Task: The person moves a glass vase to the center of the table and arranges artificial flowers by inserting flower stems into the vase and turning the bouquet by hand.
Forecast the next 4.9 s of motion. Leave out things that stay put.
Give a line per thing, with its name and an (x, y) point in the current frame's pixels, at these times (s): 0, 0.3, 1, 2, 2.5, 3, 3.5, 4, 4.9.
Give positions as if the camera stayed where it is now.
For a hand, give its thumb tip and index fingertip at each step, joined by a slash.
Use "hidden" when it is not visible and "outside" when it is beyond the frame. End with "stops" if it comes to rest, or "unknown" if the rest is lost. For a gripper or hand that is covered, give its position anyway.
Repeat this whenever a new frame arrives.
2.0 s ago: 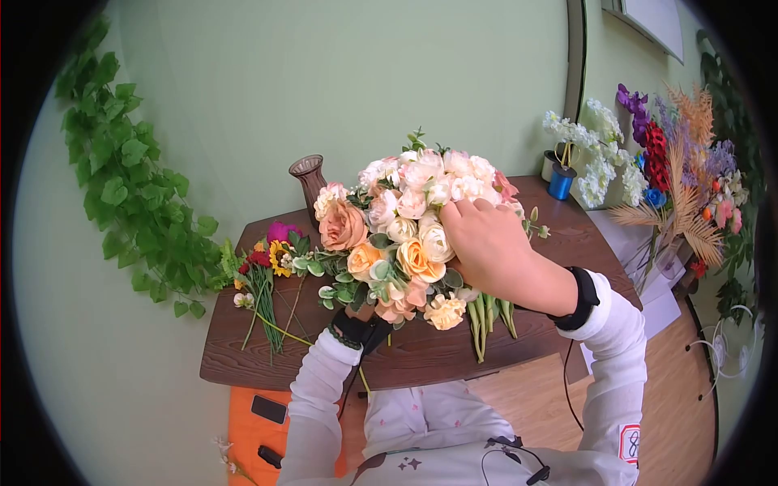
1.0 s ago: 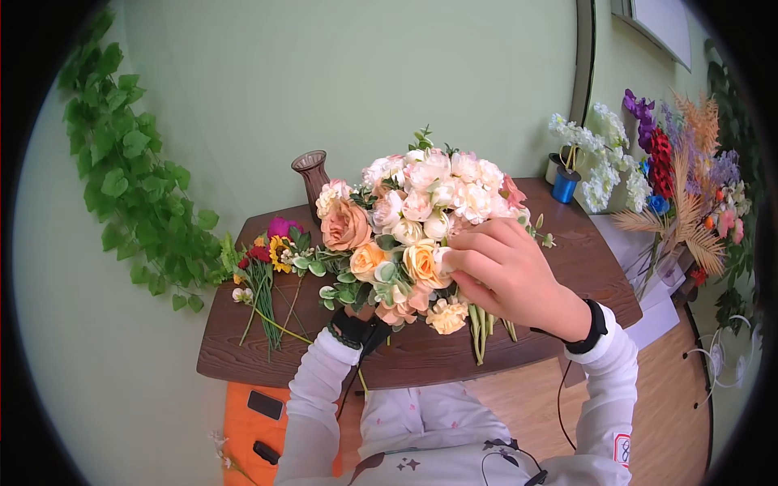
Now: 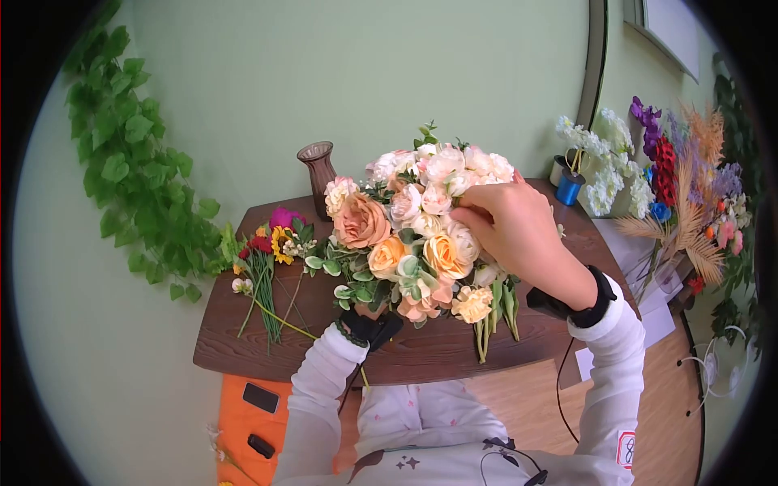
pink and cream bouquet in a glass vase: (428, 228) (420, 228) (416, 227) (409, 231) (420, 230) (427, 216) (437, 192) (439, 189) (448, 189)
white peony stem with three blooms: hidden hidden hidden hidden hidden hidden (355, 284) (349, 289) (339, 263)
left hand: (421, 272)/(417, 244) (418, 271)/(411, 242) (423, 263)/(414, 234) (370, 274)/(381, 230) (391, 302)/(387, 304) (400, 278)/(403, 264) (349, 246)/(346, 225) (359, 289)/(350, 284) (349, 261)/(355, 258)
right hand: (463, 214)/(475, 216) (471, 208)/(478, 213) (494, 214)/(486, 191) (457, 317)/(463, 292) (463, 309)/(459, 293) (461, 274)/(459, 264) (460, 246)/(458, 241) (448, 243)/(451, 241) (461, 266)/(461, 245)

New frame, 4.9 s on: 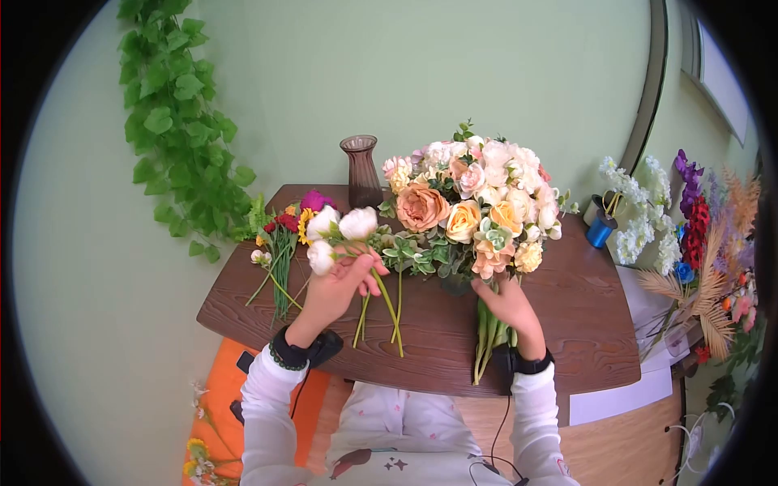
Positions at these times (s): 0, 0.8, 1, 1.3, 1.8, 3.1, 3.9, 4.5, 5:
white peony stem with three blooms: (357, 258) (596, 292) (636, 278) (658, 264) (605, 254) (533, 247) (644, 225) (583, 176) (582, 168)
left hand: (367, 257)/(374, 255) (448, 272)/(461, 263) (466, 232)/(475, 226) (492, 204)/(501, 198) (496, 193)/(512, 180) (493, 204)/(486, 186) (492, 215)/(485, 186) (492, 215)/(486, 184) (495, 210)/(495, 185)
right hand: (477, 286)/(481, 265) (557, 294)/(541, 285) (630, 274)/(610, 261) (666, 260)/(647, 247) (590, 201)/(580, 188) (521, 217)/(523, 211) (609, 194)/(585, 208) (542, 176)/(535, 188) (542, 167)/(534, 180)

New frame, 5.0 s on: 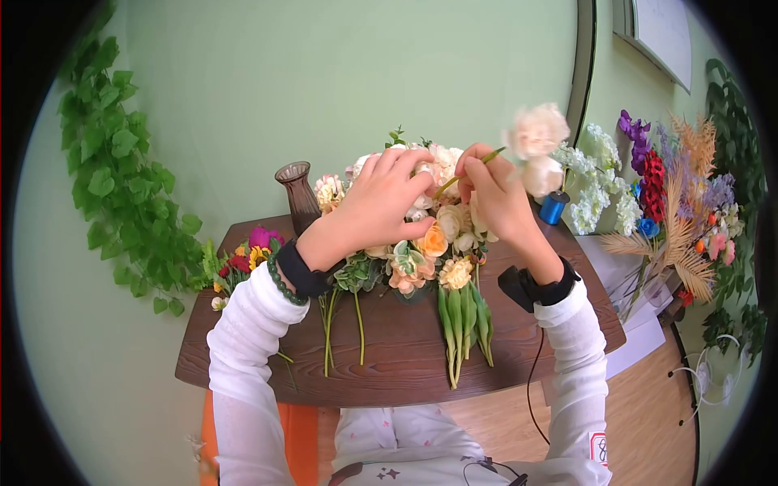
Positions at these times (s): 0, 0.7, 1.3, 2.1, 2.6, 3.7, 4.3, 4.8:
white peony stem with three blooms: (511, 156) (498, 172) (463, 202) (424, 217) (428, 195) (436, 209) stops
left hand: (428, 217)/(424, 192) (421, 228)/(417, 210) (420, 231)/(416, 216) (424, 232)/(426, 213) (422, 229)/(413, 216) (421, 222)/(425, 199) (403, 228)/(410, 217) (325, 193)/(324, 179)
right hand: (469, 163)/(464, 177) (451, 182)/(452, 185) (440, 206)/(442, 189) (446, 247)/(418, 206) (432, 206)/(442, 190) (442, 223)/(443, 193) (462, 220)/(467, 218) (490, 208)/(488, 199)

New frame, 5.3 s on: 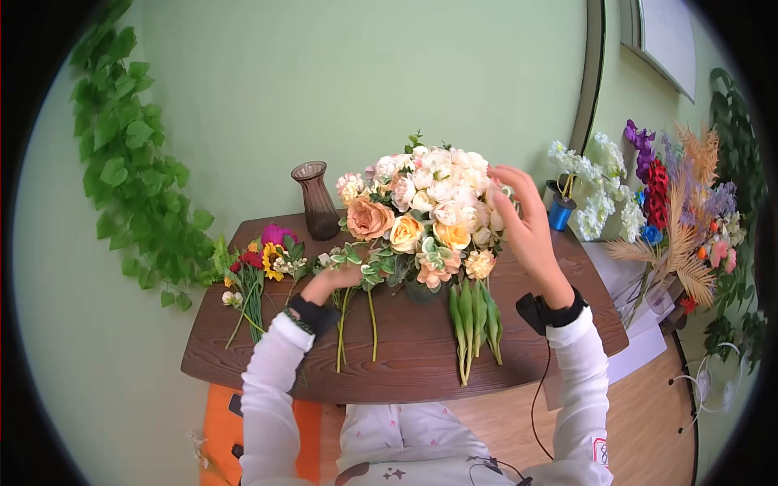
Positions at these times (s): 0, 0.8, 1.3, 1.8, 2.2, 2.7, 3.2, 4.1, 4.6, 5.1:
right hand: (501, 195)/(497, 175) (462, 190)/(457, 172) (477, 183)/(465, 165) (485, 187)/(472, 171) (445, 275)/(440, 259) (459, 265)/(453, 257) (458, 348)/(453, 341) (447, 277)/(448, 271) (450, 273)/(450, 268) (451, 277)/(453, 265)

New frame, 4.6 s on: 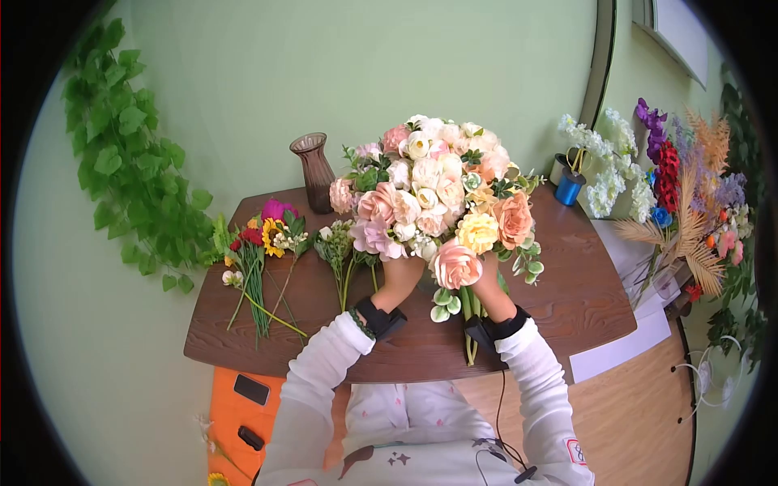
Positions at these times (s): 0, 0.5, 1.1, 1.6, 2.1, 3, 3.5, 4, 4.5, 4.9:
left hand: (416, 251)/(413, 234) (428, 245)/(422, 231) (425, 241)/(418, 225) (431, 247)/(417, 230) (426, 246)/(419, 230) (421, 244)/(410, 234) (404, 244)/(396, 233) (416, 214)/(409, 203) (414, 237)/(409, 225) (416, 250)/(412, 236)
right hand: (457, 246)/(458, 242) (459, 251)/(461, 238) (462, 244)/(466, 224) (464, 236)/(471, 220) (461, 240)/(465, 223) (461, 232)/(464, 224) (535, 242)/(537, 242) (437, 230)/(467, 154) (434, 232)/(466, 156) (448, 221)/(454, 171)

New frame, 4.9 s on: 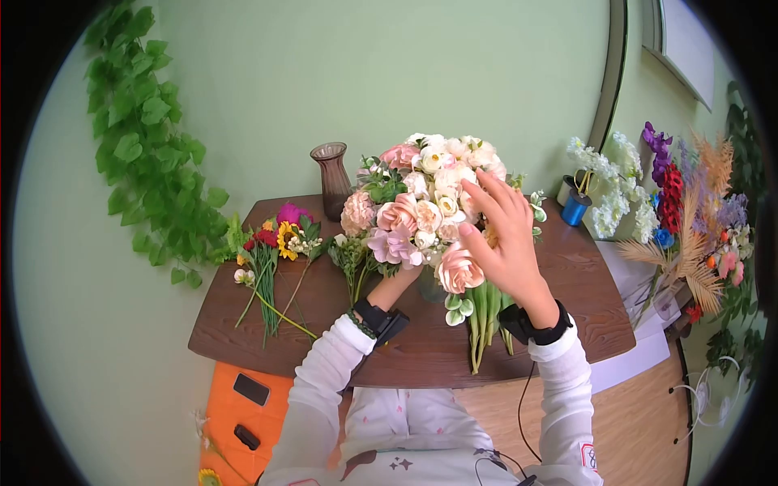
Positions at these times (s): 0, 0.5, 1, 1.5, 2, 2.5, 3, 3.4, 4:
bunch of small white flowers with green leaves: (353, 265) (353, 265) (353, 265) (353, 265) (347, 263) (343, 254) (338, 260) (318, 262) (281, 260)
single small white flower sprig: (382, 280) (382, 280) (382, 280) (380, 278) (374, 276) (374, 276) (374, 276) (359, 287) (366, 299)
left hand: (426, 261)/(423, 247) (403, 270)/(395, 261) (373, 278)/(368, 275) (393, 283)/(385, 287) (361, 282)/(347, 262) (353, 266)/(334, 241) (352, 282)/(332, 256) (336, 284)/(311, 259) (298, 270)/(272, 255)
right hand: (463, 231)/(471, 186) (531, 273)/(516, 248) (480, 325)/(468, 331) (460, 337)/(452, 343) unknown

